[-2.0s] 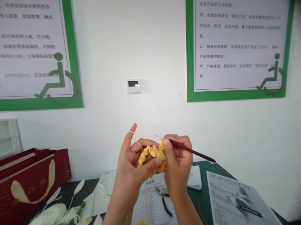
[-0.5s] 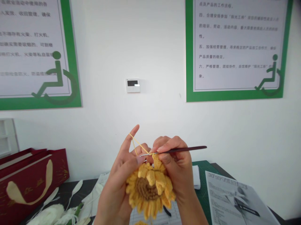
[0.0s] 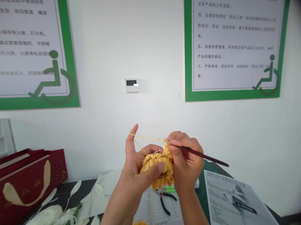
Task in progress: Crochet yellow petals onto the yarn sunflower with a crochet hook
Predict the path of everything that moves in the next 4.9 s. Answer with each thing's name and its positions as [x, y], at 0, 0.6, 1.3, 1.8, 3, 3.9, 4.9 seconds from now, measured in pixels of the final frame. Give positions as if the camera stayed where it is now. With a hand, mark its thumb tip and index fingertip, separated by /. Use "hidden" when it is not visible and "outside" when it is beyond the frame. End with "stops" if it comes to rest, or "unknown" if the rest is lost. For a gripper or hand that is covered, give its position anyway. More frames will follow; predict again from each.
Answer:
yellow crocheted sunflower: [158, 169] [153, 168] [146, 174] [144, 172] [141, 169] [136, 167] [146, 179]
crochet hook with dark red handle: [192, 151] [180, 145] [173, 140] [180, 140] [173, 176] [177, 141] [178, 142]
left hand: [165, 159]/[136, 127] [162, 152]/[123, 126] [159, 163]/[125, 122] [158, 162]/[129, 122] [152, 152]/[118, 127] [148, 152]/[120, 123] [155, 165]/[142, 128]
right hand: [171, 142]/[173, 146] [165, 142]/[169, 144] [168, 143]/[167, 147] [170, 145]/[169, 148] [157, 157]/[152, 158] [166, 142]/[163, 150] [173, 144]/[170, 150]

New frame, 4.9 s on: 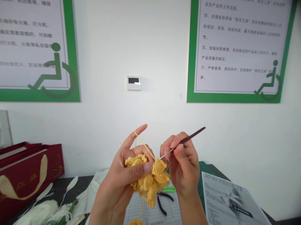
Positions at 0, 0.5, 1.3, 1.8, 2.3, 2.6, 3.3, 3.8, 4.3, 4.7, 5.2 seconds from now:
yellow crocheted sunflower: [147, 178] [149, 177] [141, 170] [143, 170] [143, 170] [142, 171] [144, 170] [143, 170] [144, 171] [142, 169] [143, 171]
crochet hook with dark red handle: [182, 142] [181, 186] [180, 155] [173, 147] [173, 146] [170, 145] [171, 146] [170, 146] [172, 147] [174, 152] [176, 172]
left hand: [157, 165]/[144, 126] [161, 159]/[147, 130] [156, 156]/[139, 128] [157, 156]/[139, 128] [157, 158]/[140, 128] [157, 159]/[141, 129] [159, 158]/[138, 127] [159, 158]/[137, 127] [159, 156]/[140, 128] [157, 156]/[136, 127] [159, 159]/[138, 128]
right hand: [177, 143]/[173, 150] [163, 158]/[159, 164] [156, 150]/[156, 154] [155, 150]/[158, 149] [156, 146]/[157, 149] [156, 147]/[158, 150] [156, 148]/[159, 150] [156, 150]/[159, 151] [154, 153]/[157, 151] [158, 148]/[157, 152] [155, 157]/[156, 158]

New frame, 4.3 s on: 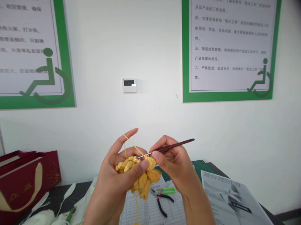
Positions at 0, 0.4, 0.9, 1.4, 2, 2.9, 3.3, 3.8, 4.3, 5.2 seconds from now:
crochet hook with dark red handle: [166, 148] [168, 153] [170, 174] [171, 159] [165, 150] [161, 147] stops
left hand: [154, 159]/[135, 131] [151, 159]/[131, 130] [154, 162]/[133, 131] [151, 159]/[128, 129] [149, 160]/[127, 129] [152, 156]/[132, 130] [155, 157]/[132, 129] [154, 156]/[134, 131] [153, 157]/[132, 130] [156, 165]/[134, 134]
right hand: [149, 156]/[153, 153] [152, 151]/[152, 154] [150, 159]/[150, 160] [150, 158]/[150, 158] [151, 151]/[154, 151] [148, 147]/[153, 150] [151, 146]/[156, 150] [151, 143]/[156, 151] [152, 142]/[156, 153] [160, 145]/[156, 149]

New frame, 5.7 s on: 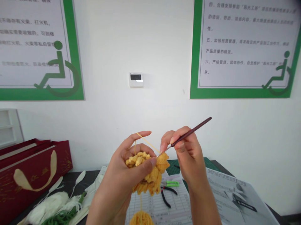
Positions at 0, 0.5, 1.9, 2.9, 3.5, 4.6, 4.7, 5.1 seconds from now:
yellow crocheted sunflower: [148, 173] [147, 171] [144, 169] [149, 179] [144, 169] [146, 166] stops
crochet hook with dark red handle: [183, 137] [196, 163] [174, 181] [192, 143] [171, 139] [169, 138] stops
left hand: [163, 155]/[149, 134] [163, 154]/[148, 134] [159, 150]/[148, 131] [160, 161]/[158, 142] [159, 151]/[150, 137] stops
right hand: [178, 140]/[173, 143] [167, 158]/[164, 166] [160, 152]/[156, 160] [183, 143]/[178, 148] [160, 139]/[159, 144] [155, 141]/[157, 144] stops

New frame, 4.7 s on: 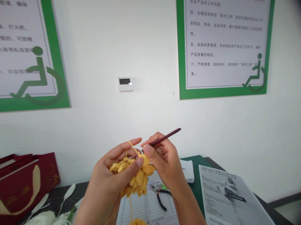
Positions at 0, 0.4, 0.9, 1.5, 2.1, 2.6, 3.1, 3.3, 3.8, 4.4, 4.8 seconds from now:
yellow crocheted sunflower: [133, 174] [133, 174] [136, 174] [135, 173] [136, 174] [134, 174] [133, 180] [133, 181] [131, 182] [132, 180] [131, 183]
crochet hook with dark red handle: [155, 142] [154, 143] [153, 145] [158, 151] [158, 150] [158, 150] [164, 168] [153, 148] [160, 141] [175, 150] [164, 173]
left hand: [147, 155]/[140, 140] [147, 156]/[139, 141] [150, 157]/[142, 143] [150, 157]/[141, 142] [150, 158]/[143, 143] [150, 157]/[141, 142] [147, 158]/[138, 138] [147, 160]/[138, 137] [144, 160]/[140, 144] [144, 158]/[142, 145] [142, 161]/[140, 141]
right hand: [143, 146]/[145, 149] [143, 144]/[146, 150] [140, 149]/[146, 150] [143, 156]/[148, 154] [144, 156]/[150, 153] [142, 158]/[148, 155] [149, 155]/[147, 159] [148, 150]/[145, 153] [156, 142]/[152, 148] [158, 154]/[151, 160] [143, 166]/[139, 171]

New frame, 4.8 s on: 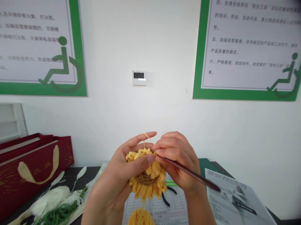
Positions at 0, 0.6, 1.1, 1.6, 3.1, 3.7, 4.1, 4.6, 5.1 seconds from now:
yellow crocheted sunflower: [146, 173] [140, 161] [142, 163] [145, 174] [143, 170] [147, 167] [147, 175] stops
crochet hook with dark red handle: [182, 168] [198, 159] [177, 154] [187, 139] [181, 161] [178, 174] [176, 139] [190, 138] [184, 183]
left hand: [159, 153]/[154, 134] [156, 145]/[145, 129] [157, 145]/[147, 131] [157, 154]/[155, 141] [159, 149]/[150, 132] [164, 160]/[152, 131] [159, 161]/[155, 134] [158, 163]/[156, 139] [157, 157]/[153, 135]
right hand: [159, 159]/[157, 162] [173, 149]/[168, 153] [160, 148]/[160, 153] [181, 138]/[176, 144] [158, 151]/[157, 151] [164, 149]/[159, 150] [172, 139]/[170, 141] [182, 144]/[176, 146] [162, 159]/[156, 168]

